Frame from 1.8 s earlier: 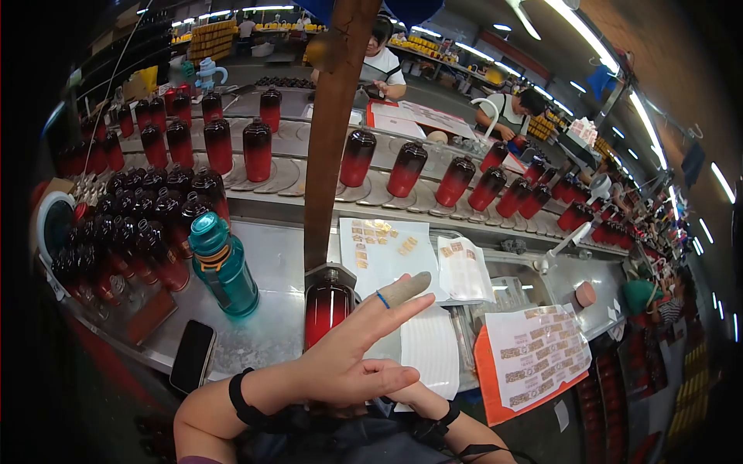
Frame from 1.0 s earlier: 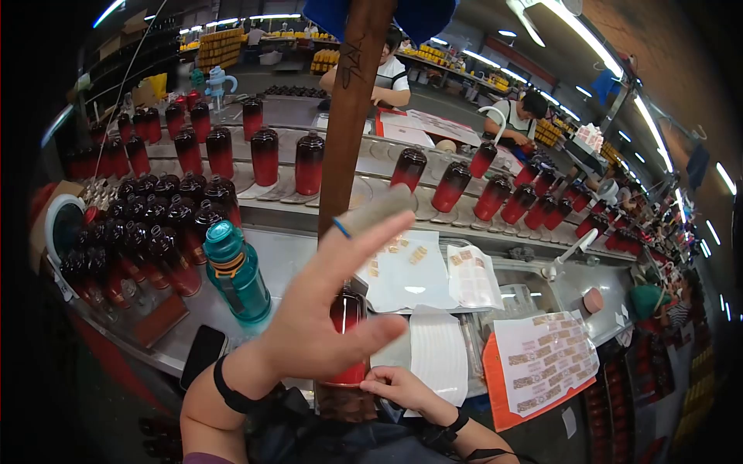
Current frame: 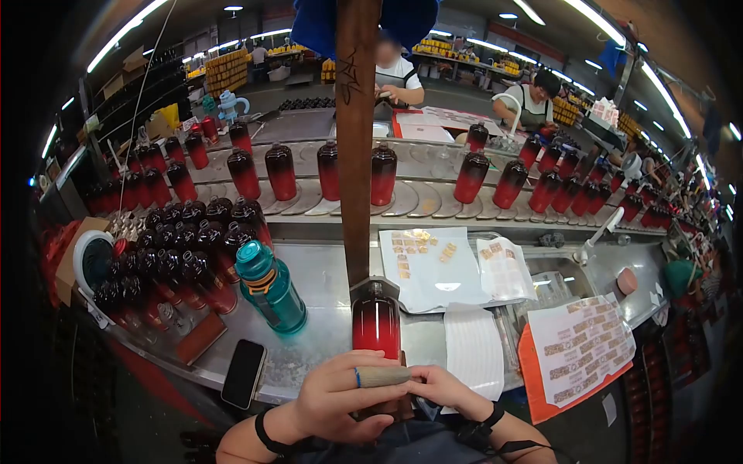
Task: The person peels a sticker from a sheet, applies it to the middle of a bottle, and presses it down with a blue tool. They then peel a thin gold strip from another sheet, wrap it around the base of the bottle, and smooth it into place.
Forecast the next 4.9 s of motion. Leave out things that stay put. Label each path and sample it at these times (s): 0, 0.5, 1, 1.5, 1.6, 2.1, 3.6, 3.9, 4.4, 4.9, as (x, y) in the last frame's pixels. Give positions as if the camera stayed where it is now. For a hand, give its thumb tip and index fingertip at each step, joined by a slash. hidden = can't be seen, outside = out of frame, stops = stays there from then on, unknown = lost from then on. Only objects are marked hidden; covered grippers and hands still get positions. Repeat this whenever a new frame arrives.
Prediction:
thin gold strip: (381, 388) (383, 388) (394, 388) (402, 388) (401, 388) (387, 388) (390, 388) (390, 389) (391, 390) hidden
left hand: (397, 417)/(408, 389) (369, 451)/(221, 230) (551, 316)/(526, 259) (456, 425)/(453, 390) (454, 421)/(446, 387) (419, 405)/(413, 366) (451, 392)/(473, 353) (412, 419)/(418, 409) (381, 412)/(386, 406) (439, 463)/(464, 429)
right hand: (399, 384)/(403, 392) (401, 386)/(409, 392) (412, 386)/(418, 391) (413, 388)/(418, 392) (413, 388)/(418, 392) (407, 390)/(413, 393) (403, 388)/(408, 391) stops

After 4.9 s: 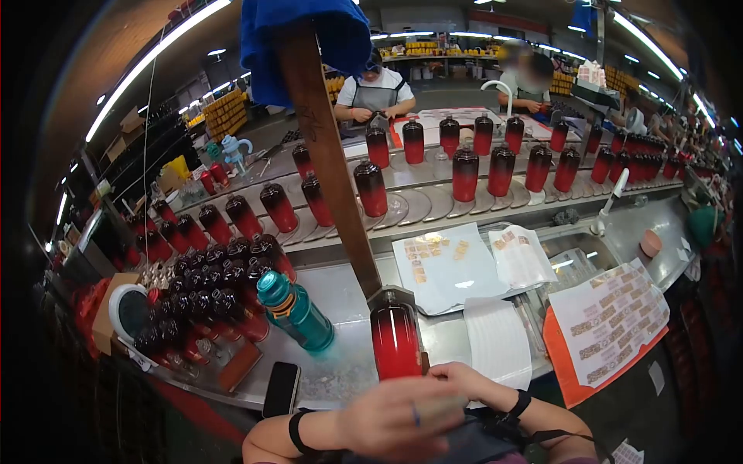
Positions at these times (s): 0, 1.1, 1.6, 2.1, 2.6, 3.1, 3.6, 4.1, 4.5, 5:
thin gold strip: hidden (409, 384) (410, 383) (412, 382) (408, 383) (408, 382) (412, 381) (423, 379) stops
blue scraper tool: hidden (455, 394) (456, 400) (460, 394) (458, 397) (458, 396) (461, 396) (450, 378) stops
left hand: (433, 451)/(454, 417) (393, 406)/(398, 392) (417, 397)/(427, 382) (408, 385)/(402, 353) (407, 386)/(395, 353) (406, 383)/(392, 353) (406, 386)/(387, 354) (404, 399)/(400, 377) (406, 401)/(411, 388) (413, 402)/(423, 391)
right hand: (419, 386)/(428, 392) (422, 382)/(433, 385) (426, 380)/(431, 380) (429, 378)/(433, 379) (426, 379)/(432, 381) (427, 378)/(431, 380) (432, 371)/(434, 379) (453, 371)/(447, 359) (447, 364)/(440, 362) (449, 364)/(442, 361)

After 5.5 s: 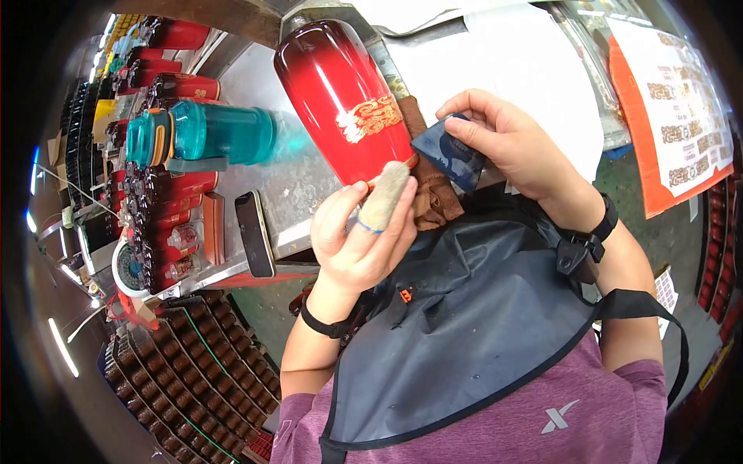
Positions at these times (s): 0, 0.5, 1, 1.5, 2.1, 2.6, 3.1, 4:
thin gold strip: (411, 164) (411, 164) (388, 175) (387, 177) (391, 172) (392, 172) (391, 173) (400, 169)
blue scraper tool: (453, 151) (477, 125) (401, 64) (411, 65) (409, 60) (410, 63) (411, 63) (410, 69)
left hand: (395, 208)/(411, 186) (374, 220)/(376, 194) (361, 222)/(368, 198) (360, 220)/(370, 203) (360, 220)/(372, 200) (354, 221)/(368, 200) (352, 220)/(365, 202) (361, 213)/(381, 198)
right hand: (447, 123)/(436, 120) (465, 76)/(454, 88) (319, 54)/(353, 78) (306, 75)/(348, 79) (317, 63)/(345, 79) (311, 75)/(336, 82) (298, 53)/(332, 69) (323, 71)/(338, 66)

